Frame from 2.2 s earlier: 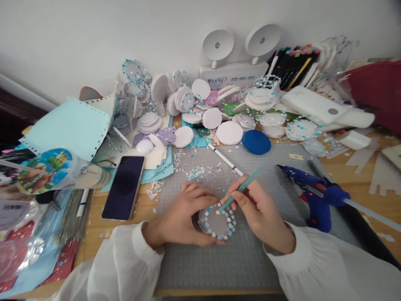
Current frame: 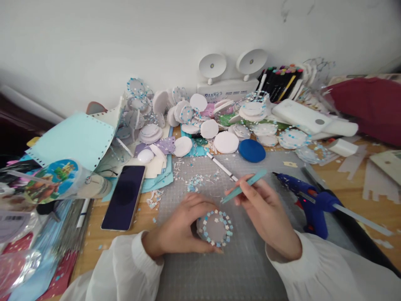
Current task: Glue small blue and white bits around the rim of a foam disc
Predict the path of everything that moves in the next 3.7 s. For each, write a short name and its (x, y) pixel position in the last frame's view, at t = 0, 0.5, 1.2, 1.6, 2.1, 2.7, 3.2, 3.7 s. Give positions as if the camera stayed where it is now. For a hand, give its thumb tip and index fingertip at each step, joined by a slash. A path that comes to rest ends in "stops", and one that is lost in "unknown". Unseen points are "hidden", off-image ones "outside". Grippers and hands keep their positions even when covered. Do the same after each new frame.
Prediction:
teal tweezers: (244, 186) (256, 176) (229, 189) (224, 189) (236, 187) (235, 203) (234, 199) (234, 198)
left hand: (222, 258)/(223, 214) (221, 273)/(225, 219) (176, 188)/(165, 211) (180, 183)/(173, 204) (182, 184)/(175, 206) (202, 206)/(205, 201) (201, 203)/(203, 203) (202, 204)/(207, 204)
right hand: (241, 182)/(239, 185) (243, 179)/(243, 176) (215, 189)/(216, 190) (211, 189)/(211, 190) (218, 185)/(219, 187) (223, 205)/(225, 204) (223, 199)/(226, 198) (223, 198)/(226, 198)

